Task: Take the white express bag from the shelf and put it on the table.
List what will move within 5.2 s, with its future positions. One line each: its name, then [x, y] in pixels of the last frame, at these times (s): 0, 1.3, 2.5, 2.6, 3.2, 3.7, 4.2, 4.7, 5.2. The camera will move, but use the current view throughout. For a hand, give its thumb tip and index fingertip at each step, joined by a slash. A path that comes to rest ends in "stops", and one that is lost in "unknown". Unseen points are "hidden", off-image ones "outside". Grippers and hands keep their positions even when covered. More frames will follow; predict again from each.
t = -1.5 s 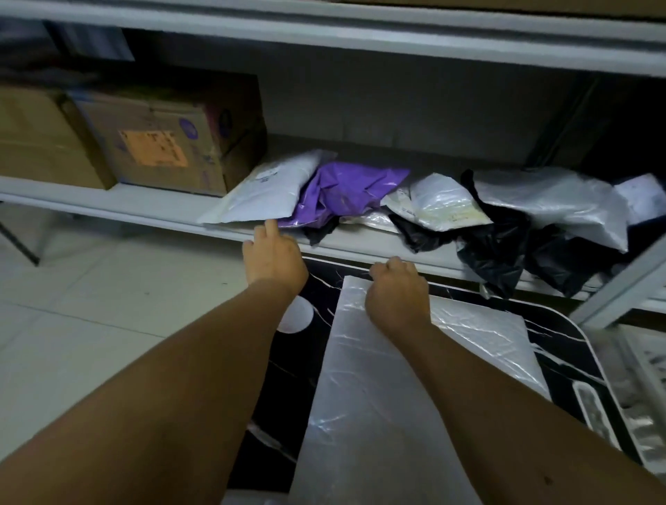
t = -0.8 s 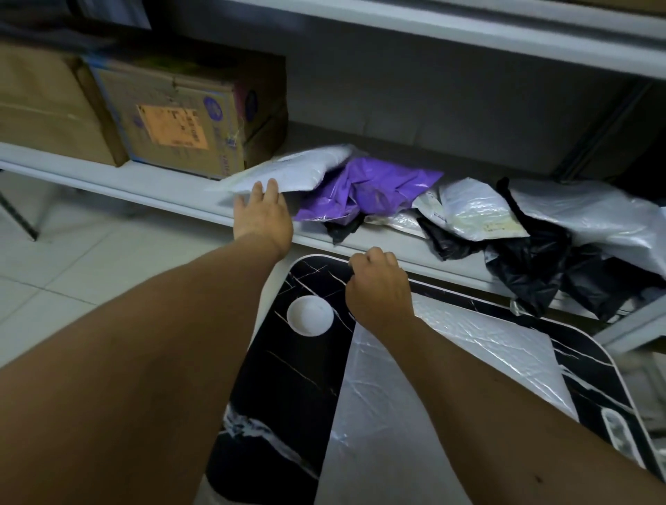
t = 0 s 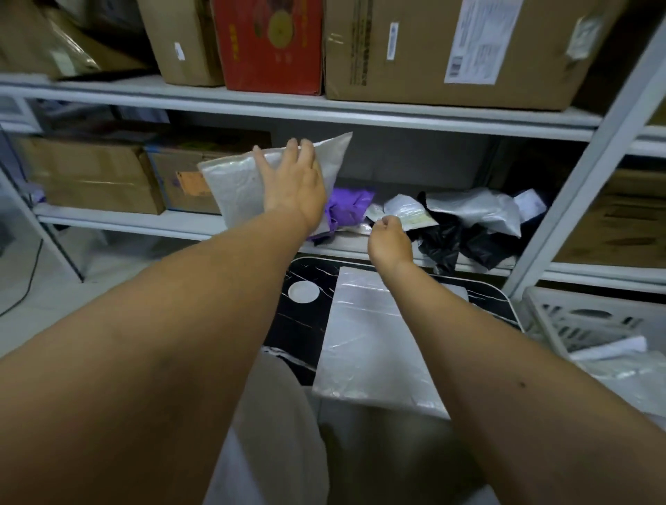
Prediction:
white express bag with black logo: [265, 187] [400, 328] [401, 332] [400, 332] [400, 334] [400, 335] [398, 330] stops
left hand: [307, 180]/[311, 142] [418, 372]/[425, 363] [396, 326]/[384, 307] [397, 326]/[385, 305] [389, 305]/[383, 294] [387, 307]/[360, 288] [400, 358]/[384, 322] [404, 381]/[381, 325] [380, 322]/[378, 300]
right hand: [380, 223]/[377, 220] [450, 342]/[448, 339] [399, 323]/[406, 305] [399, 322]/[406, 303] [393, 301]/[396, 291] [392, 302]/[411, 287] [403, 337]/[415, 318] [408, 345]/[428, 326] [398, 316]/[402, 302]

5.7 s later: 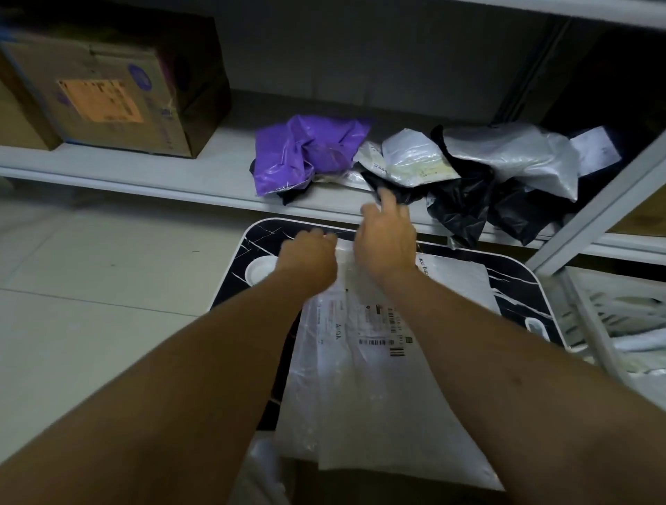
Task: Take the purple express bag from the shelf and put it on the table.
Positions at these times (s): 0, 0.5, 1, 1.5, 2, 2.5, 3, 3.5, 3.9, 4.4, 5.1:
purple express bag: [306, 152] [302, 148] [298, 140] [392, 243] [399, 340] [384, 321] [393, 311] [390, 305] [388, 311] [387, 316] [383, 313]
left hand: [329, 251]/[329, 236] [292, 241]/[286, 226] [264, 215]/[264, 200] [335, 321]/[343, 304] [332, 362]/[323, 341] [421, 400]/[406, 348] [390, 329]/[375, 286] [385, 286]/[379, 293] [390, 278]/[390, 257] [380, 302]/[377, 271] [342, 326]/[321, 304]
right hand: [366, 225]/[366, 208] [334, 178]/[328, 160] [326, 121]/[323, 65] [504, 280]/[493, 233] [524, 380]/[519, 383] [415, 399]/[416, 351] [410, 313]/[421, 291] [398, 299]/[402, 282] [394, 278]/[393, 257] [391, 298]/[392, 267] [383, 328]/[405, 307]

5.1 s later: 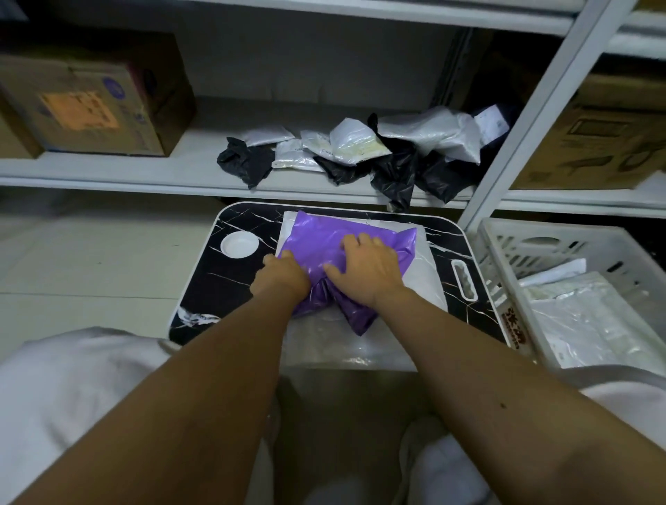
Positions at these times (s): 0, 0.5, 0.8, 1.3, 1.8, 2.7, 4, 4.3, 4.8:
purple express bag: [335, 262] [339, 258] [348, 272] [350, 272] [349, 275] [349, 281] stops
left hand: [301, 272]/[284, 260] [294, 300]/[295, 272] [294, 317]/[295, 287] [349, 314]/[338, 282] [359, 288]/[351, 255] [349, 255]/[331, 230] [352, 320]/[337, 270] [329, 294]/[322, 270] [358, 321]/[342, 287]
right hand: [327, 263]/[346, 249] [377, 320]/[374, 310] [385, 326]/[390, 317] [356, 320]/[365, 289] [358, 279]/[365, 250] [352, 251]/[360, 235] [348, 292]/[358, 266] [362, 289]/[364, 266] [360, 309]/[377, 280]

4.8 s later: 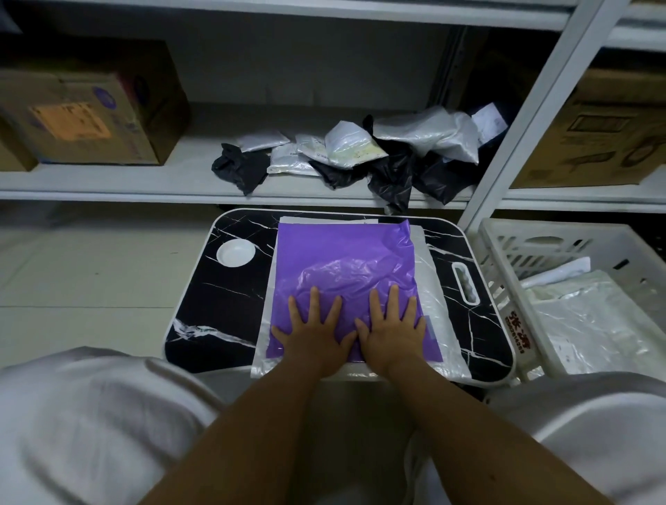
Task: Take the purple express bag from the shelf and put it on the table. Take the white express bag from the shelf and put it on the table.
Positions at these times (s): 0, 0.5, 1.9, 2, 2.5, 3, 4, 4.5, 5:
translucent white express bag with orange-marked label: [431, 131] [431, 131] [422, 126] [424, 125] [426, 80] [454, 82] [352, 118] [330, 258] [332, 283]
left hand: [357, 329]/[340, 294] [327, 322]/[304, 296] [338, 232]/[335, 226] [337, 232]/[333, 226] [361, 230]/[364, 211] [340, 215]/[307, 169] [238, 166]/[249, 151] [285, 339]/[288, 321] [312, 287]/[294, 256]
right hand: [358, 317]/[375, 286] [358, 313]/[375, 288] [393, 162]/[396, 148] [397, 154]/[401, 138] [437, 96]/[446, 39] [502, 41]/outside [479, 147]/[482, 117] [443, 279]/[442, 269] [404, 264]/[412, 240]

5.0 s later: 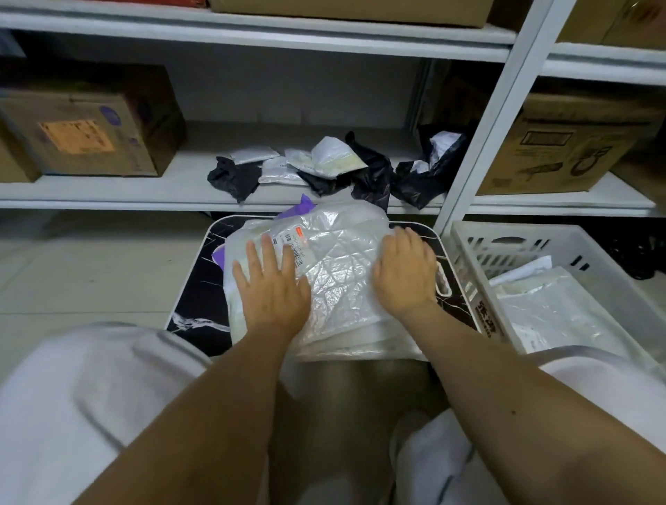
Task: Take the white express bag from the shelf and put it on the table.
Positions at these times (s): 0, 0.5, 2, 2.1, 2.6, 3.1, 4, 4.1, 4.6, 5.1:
translucent white express bag with orange-marked label: [317, 271] [317, 278] stops
left hand: [301, 276]/[284, 250] [326, 304]/[308, 275] [308, 249]/[296, 241] [312, 256]/[299, 244] [316, 256]/[299, 236] [306, 249]/[282, 237] [319, 295]/[290, 271] [320, 297]/[289, 272] [299, 275]/[279, 271] [303, 266]/[273, 251]
right hand: [380, 255]/[386, 235] [330, 302]/[345, 267] [327, 237]/[341, 224] [315, 245]/[322, 230] [311, 248]/[326, 232] [324, 241]/[350, 237] [325, 288]/[345, 262] [326, 289]/[346, 263] [341, 267]/[350, 255] [323, 255]/[336, 243]

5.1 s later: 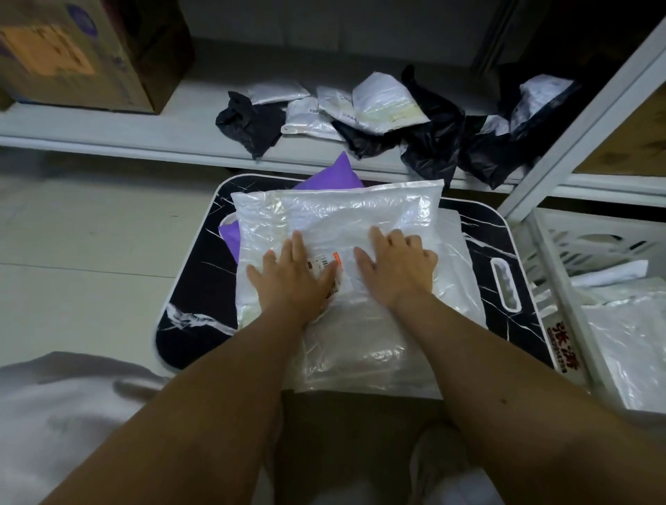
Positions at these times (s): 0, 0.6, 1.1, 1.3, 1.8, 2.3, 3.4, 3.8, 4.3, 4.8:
translucent white express bag with orange-marked label: [346, 276] [344, 280] [353, 281] [341, 273] [328, 281] [397, 301] [390, 285] [394, 289] [395, 292] [386, 301]
left hand: [333, 258]/[294, 231] [321, 228]/[290, 206] [259, 218]/[219, 239] [251, 218]/[224, 247] [232, 232]/[212, 252] [288, 220]/[274, 225] [384, 256]/[360, 225] [366, 248]/[328, 229] [315, 254]/[254, 264] [304, 267]/[281, 284]
right hand: [360, 245]/[376, 227] [353, 220]/[367, 206] [421, 220]/[446, 224] [385, 204]/[391, 208] [360, 223]/[365, 219] [472, 261]/[481, 264] [397, 246]/[415, 223] [434, 250]/[431, 249] [471, 265]/[514, 296] [441, 286]/[442, 309]

